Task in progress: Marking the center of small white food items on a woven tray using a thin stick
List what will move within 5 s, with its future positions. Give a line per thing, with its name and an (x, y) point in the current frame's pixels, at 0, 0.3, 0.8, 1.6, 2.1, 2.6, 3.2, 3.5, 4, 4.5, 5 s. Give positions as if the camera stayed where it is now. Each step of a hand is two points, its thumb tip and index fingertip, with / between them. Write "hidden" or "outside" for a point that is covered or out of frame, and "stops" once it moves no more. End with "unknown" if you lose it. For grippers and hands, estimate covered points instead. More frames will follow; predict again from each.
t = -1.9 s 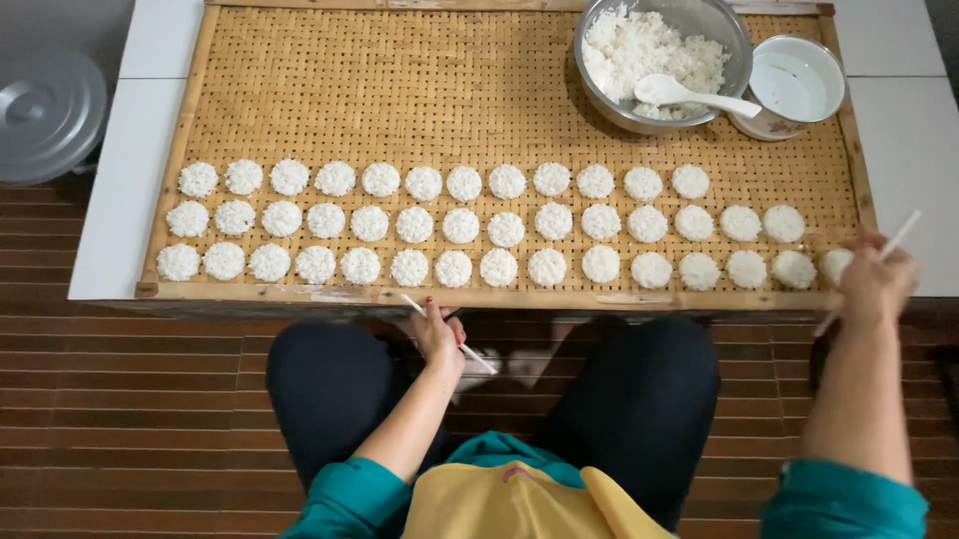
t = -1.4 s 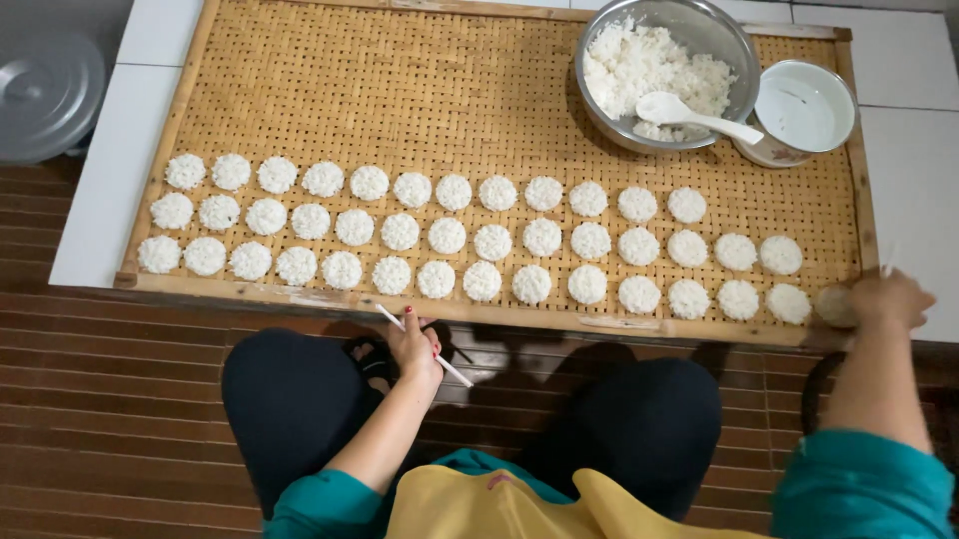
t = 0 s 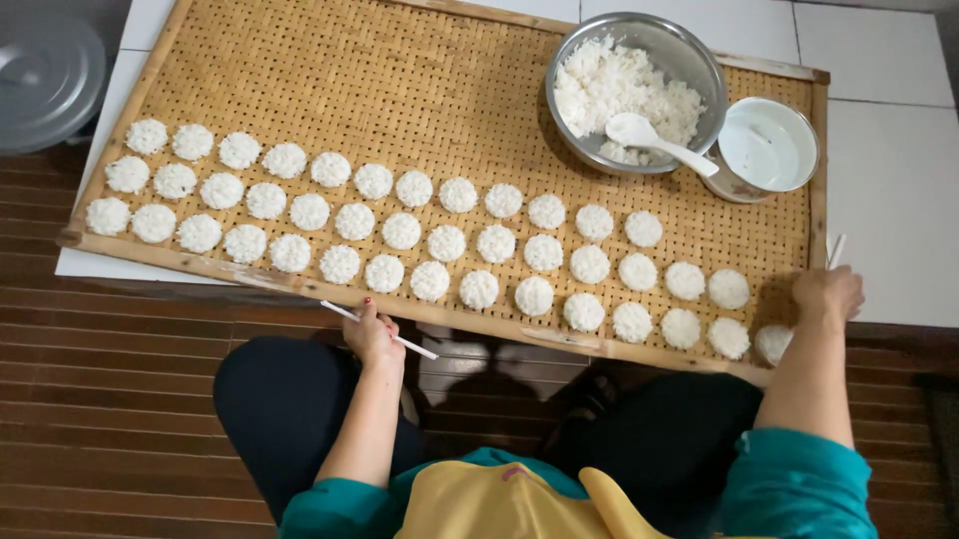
woven bamboo tray: (477, 177) (483, 174) (473, 172) (466, 163) (468, 155) (479, 156) (546, 144) stops
thin white stick: (379, 329) (385, 331) (385, 325) (364, 307) (349, 302) (365, 303) (422, 266) (562, 207) (602, 176) (603, 172) (609, 176)
thin white stick: (821, 284) (813, 272) (805, 275) (807, 265) (808, 269) (814, 264) (864, 206) (771, 143) (718, 119) stops
white plastic rice spoon: (655, 141) (655, 141) (655, 141) (655, 141) (655, 141) (655, 141) (655, 141) (655, 141) (685, 105) (680, 120) (674, 125)
steel bowl of rice: (635, 93) (635, 93) (635, 93) (635, 93) (635, 93) (635, 93) (635, 93) (635, 93) (659, 70) (664, 73) (673, 75)
left hand: (364, 300)/(363, 306) (369, 302)/(369, 309) (367, 297)/(369, 296) (343, 283)/(335, 289) (341, 276)/(337, 280) (347, 278)/(351, 281) (385, 244)/(382, 229) (564, 153)/(562, 142) (613, 145)/(604, 131) (614, 138)/(606, 138) (622, 148)/(619, 143)
right hand: (819, 276)/(819, 284) (812, 269)/(807, 270) (807, 269)/(801, 257) (805, 257)/(800, 256) (800, 259)/(798, 249) (802, 259)/(794, 249) (860, 183)/(847, 190) (731, 133)/(730, 119) (707, 122)/(705, 118) (707, 121)/(696, 126) (702, 114)/(690, 116)

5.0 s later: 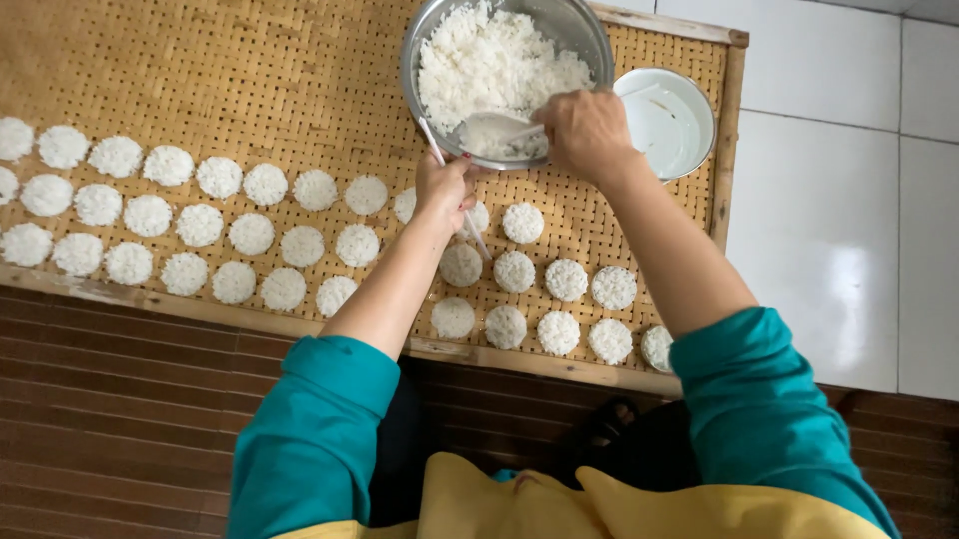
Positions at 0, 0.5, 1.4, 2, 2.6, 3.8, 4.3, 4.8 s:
thin white stick: (456, 189) (452, 192) (459, 291) (447, 285) (446, 283) (443, 285) stops
thin white stick: (569, 123) (639, 155) (689, 334) (695, 334) (696, 338) (698, 309) (604, 222) (599, 227)
small ring mold: (661, 349) (661, 349) (655, 335) (656, 339) (657, 338) (659, 320) (563, 237) (560, 237)
steel bowl of rice: (506, 78) (501, 84) (494, 93) stops
left hand: (466, 158)/(464, 152) (461, 163)/(458, 161) (463, 248)/(466, 244) (449, 241)/(448, 240) (451, 238)/(448, 238) (447, 239)/(445, 240) (438, 239)/(437, 239) (436, 239)/(437, 239)
right hand: (555, 119)/(546, 120) (598, 129)/(607, 120) (639, 352)/(657, 311) (643, 353)/(663, 316) (643, 351)/(659, 329) (642, 323)/(670, 287) (553, 247)/(578, 208) (553, 252)/(570, 214)

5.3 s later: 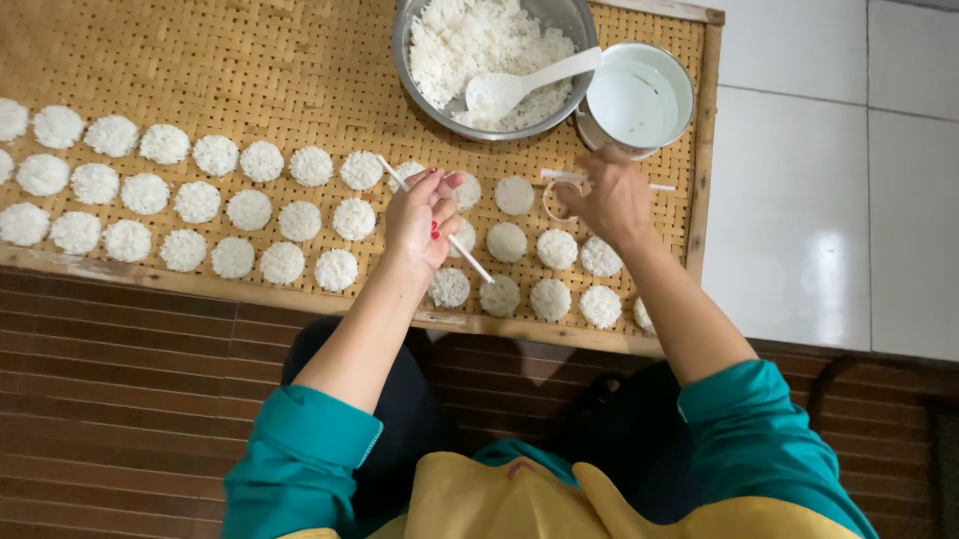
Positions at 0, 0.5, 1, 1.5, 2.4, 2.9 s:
thin white stick: (435, 219) (455, 181) (460, 167) (466, 172) (551, 146) (614, 195)
thin white stick: (607, 180) (575, 73) (602, 61) (586, 80) (572, 149) (622, 186)
left hand: (434, 169)/(433, 172) (457, 135)/(452, 123) (469, 134)/(467, 134) (474, 139)/(470, 141) (481, 134)/(505, 140) (544, 169)/(540, 160)
right hand: (560, 188)/(579, 162) (558, 68)/(556, 63) (575, 79)/(563, 69) (539, 99)/(530, 76) (579, 170)/(565, 154) (638, 154)/(639, 162)

